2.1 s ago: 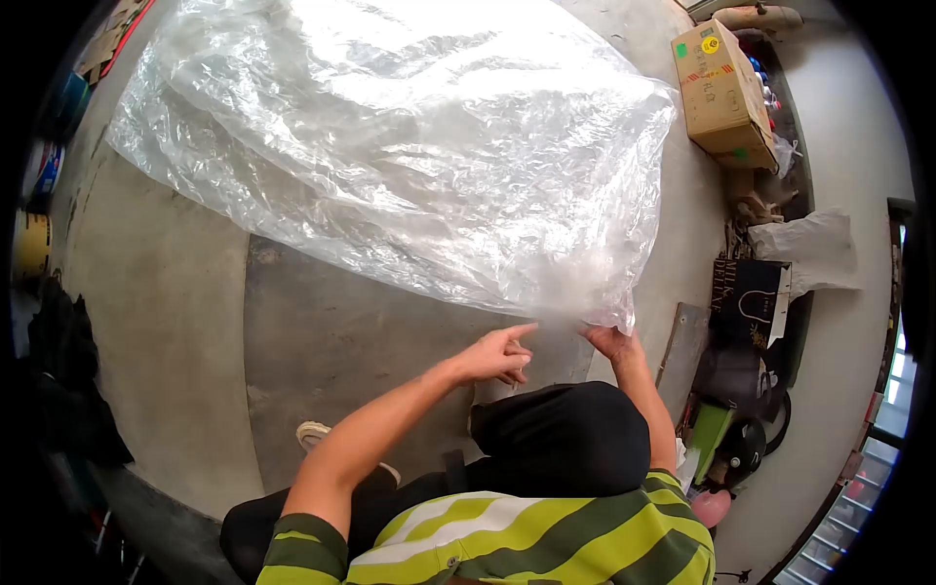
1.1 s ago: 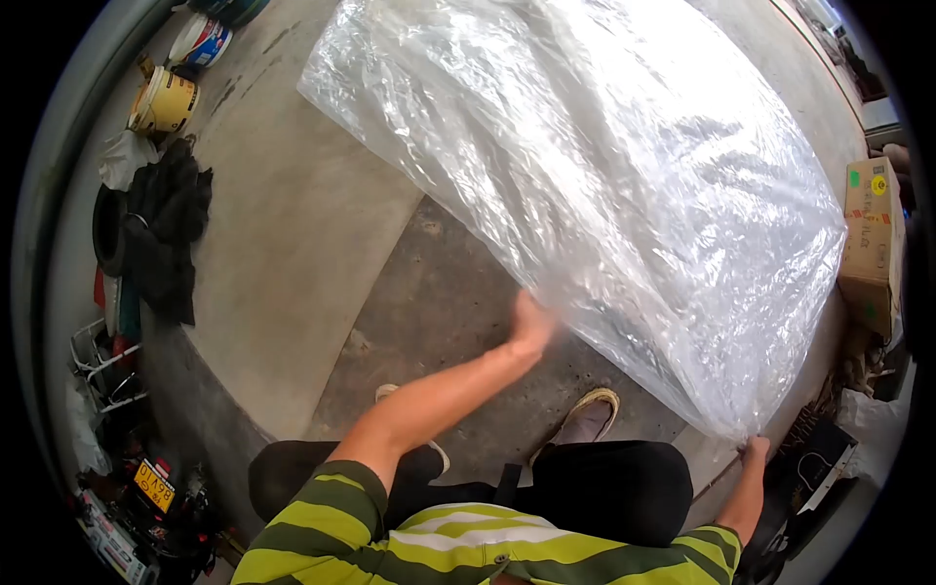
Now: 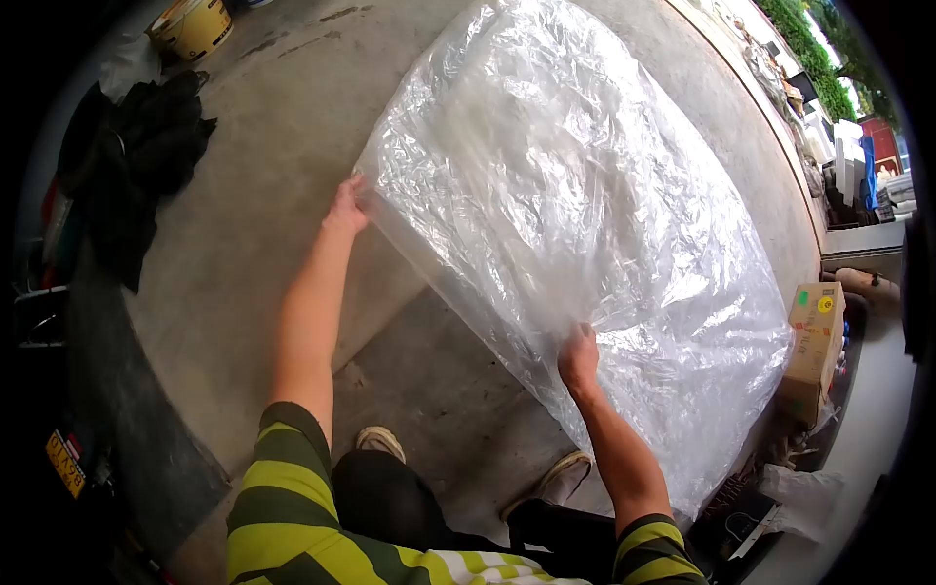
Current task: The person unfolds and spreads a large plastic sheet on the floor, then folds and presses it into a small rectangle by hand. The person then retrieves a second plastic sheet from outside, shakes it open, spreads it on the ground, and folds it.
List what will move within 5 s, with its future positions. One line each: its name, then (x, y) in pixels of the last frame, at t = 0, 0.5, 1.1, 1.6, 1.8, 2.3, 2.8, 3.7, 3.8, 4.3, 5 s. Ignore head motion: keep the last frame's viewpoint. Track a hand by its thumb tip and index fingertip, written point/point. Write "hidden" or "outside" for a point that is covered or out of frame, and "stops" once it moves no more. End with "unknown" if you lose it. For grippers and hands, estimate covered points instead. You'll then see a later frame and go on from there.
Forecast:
large clear plastic sheet: (578, 234) (531, 265) (495, 284) (433, 307) (462, 268) (450, 325) (465, 319) (439, 344) (435, 342) (428, 341) (467, 303)
left hand: (358, 168)/(372, 169) (327, 419)/(295, 412) (307, 361)/(329, 363) (250, 451)/(222, 440) (241, 435)/(222, 434) (364, 341)/(332, 298) (245, 334)/(203, 325) (251, 422)/(251, 416) (257, 423)/(256, 418) (225, 443)/(234, 433) (336, 162)/(346, 127)
right hand: (564, 337)/(570, 312) (581, 399)/(571, 380) (640, 415)/(631, 406) (612, 425)/(610, 416) (607, 450)/(611, 427) (451, 244)/(474, 219) (415, 393)/(416, 354) (463, 454)/(453, 451) (456, 456)/(446, 453) (463, 487)/(440, 461) (464, 459)/(443, 446)

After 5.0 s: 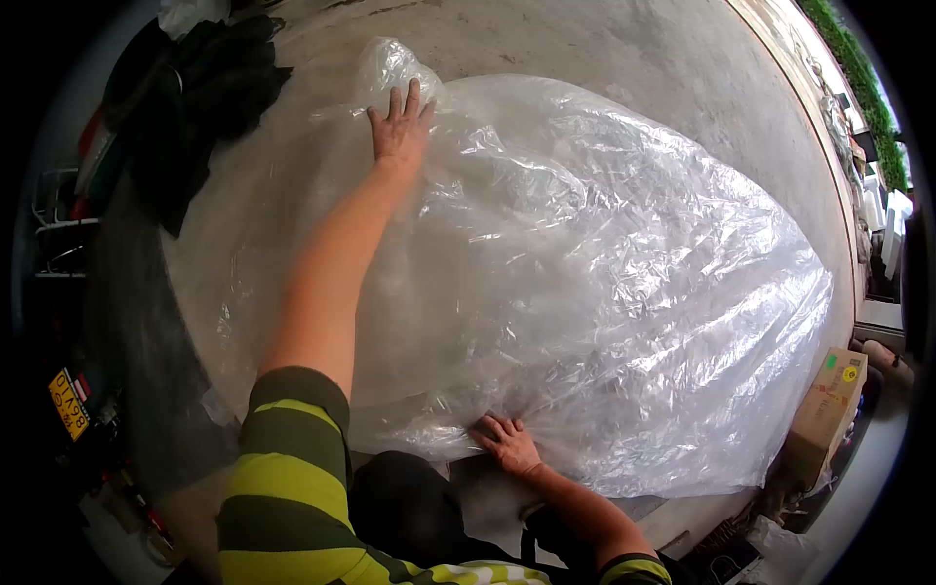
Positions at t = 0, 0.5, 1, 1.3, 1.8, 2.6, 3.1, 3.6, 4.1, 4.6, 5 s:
large clear plastic sheet: (526, 278) (525, 290) (496, 338) (538, 364) (474, 351) (454, 298) (426, 273) (427, 301) (391, 320) (423, 294) (439, 284)
left hand: (415, 124)/(430, 93) (347, 178)/(358, 145) (380, 312)/(367, 265) (366, 217)/(378, 186) (126, 98)/(112, 96) (173, 46)/(183, 24) (268, 284)/(248, 246) (252, 399)/(222, 396) (166, 358)/(163, 356) (254, 387)/(266, 395) (195, 350)/(193, 343)
right hand: (492, 443)/(473, 427) (485, 466)/(475, 438) (544, 236)/(545, 226) (570, 262)/(576, 255) (597, 207)/(606, 194) (611, 197)/(623, 199) (589, 67)/(596, 31) (519, 468)/(490, 447) (512, 439)/(500, 423) (488, 462)/(469, 443) (515, 410)/(501, 386)

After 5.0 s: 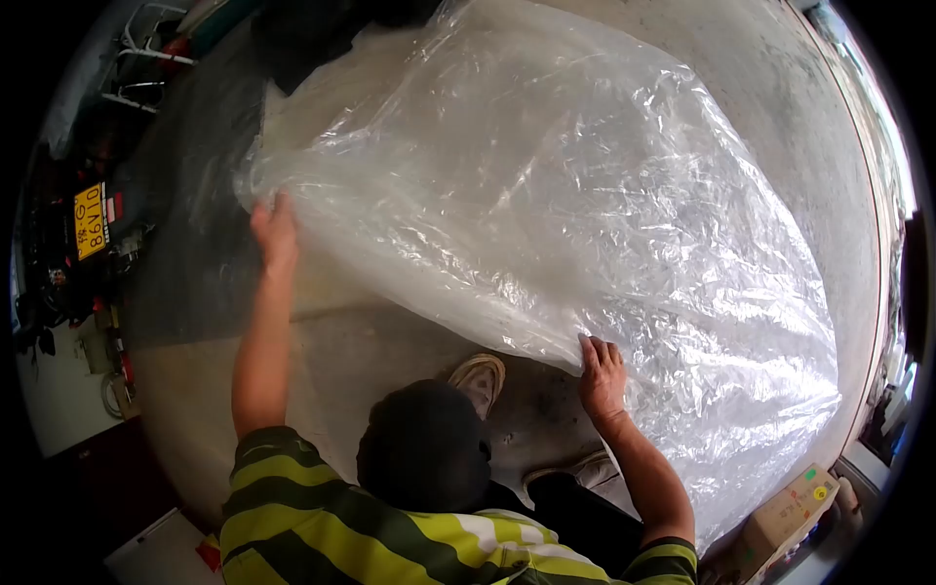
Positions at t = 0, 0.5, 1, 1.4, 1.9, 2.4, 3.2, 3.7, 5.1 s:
large clear plastic sheet: (578, 219) (619, 266) (683, 326) (700, 363) (677, 343) (688, 360) (639, 320) (623, 309) (682, 274)
left hand: (283, 191)/(281, 184) (298, 239)/(300, 243) (481, 366)/(516, 340) (456, 331)/(486, 330) (419, 336)/(443, 312) (430, 304)/(442, 306) (612, 341)/(636, 316) (595, 405)/(628, 398) (625, 167)/(622, 114)
right hand: (583, 364)/(582, 336) (601, 461)/(610, 417) (662, 495)/(658, 506) (689, 497)/(676, 506) (642, 526)/(640, 522) (669, 516)/(662, 510) (668, 536)/(669, 532) (642, 528)/(635, 520) (657, 545)/(649, 542)

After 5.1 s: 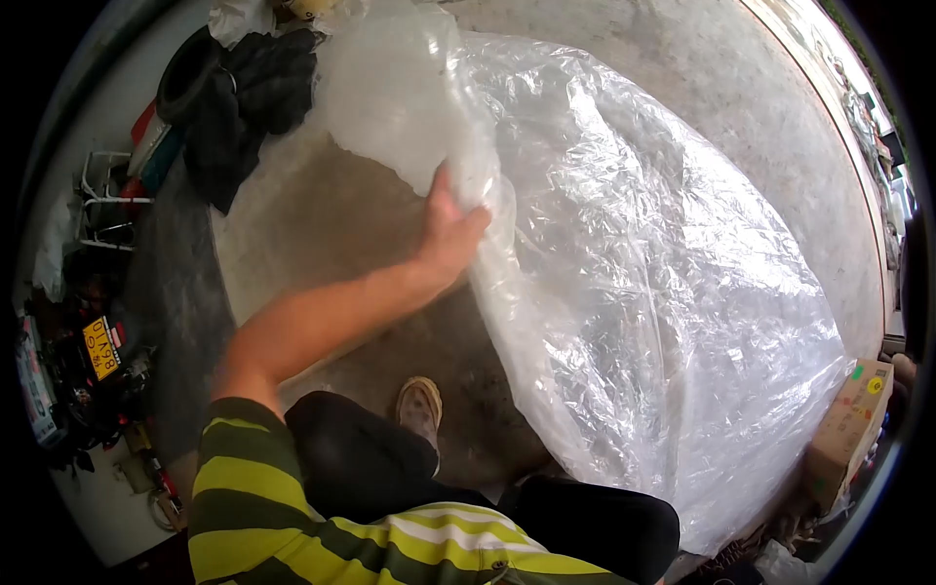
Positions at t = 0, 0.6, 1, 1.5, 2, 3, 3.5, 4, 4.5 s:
large clear plastic sheet: (614, 256) (541, 284) (561, 307) (618, 338) (653, 342) (689, 209) (678, 209) (680, 226) (752, 259)
left hand: (484, 207)/(470, 153) (357, 366)/(354, 353) (344, 323)/(338, 307) (303, 334)/(302, 315) (282, 276)/(287, 262) (520, 185)/(494, 167) (491, 167)/(475, 171) (435, 165)/(417, 167) (596, 192)/(604, 157)
right hand: (687, 505)/(681, 502) (724, 493)/(717, 487) (751, 482)/(747, 467) (762, 500)/(759, 486) (773, 502)/(772, 489) (756, 333)/(764, 337) (756, 337)/(756, 334) (723, 348)/(708, 350) (774, 356)/(792, 345)

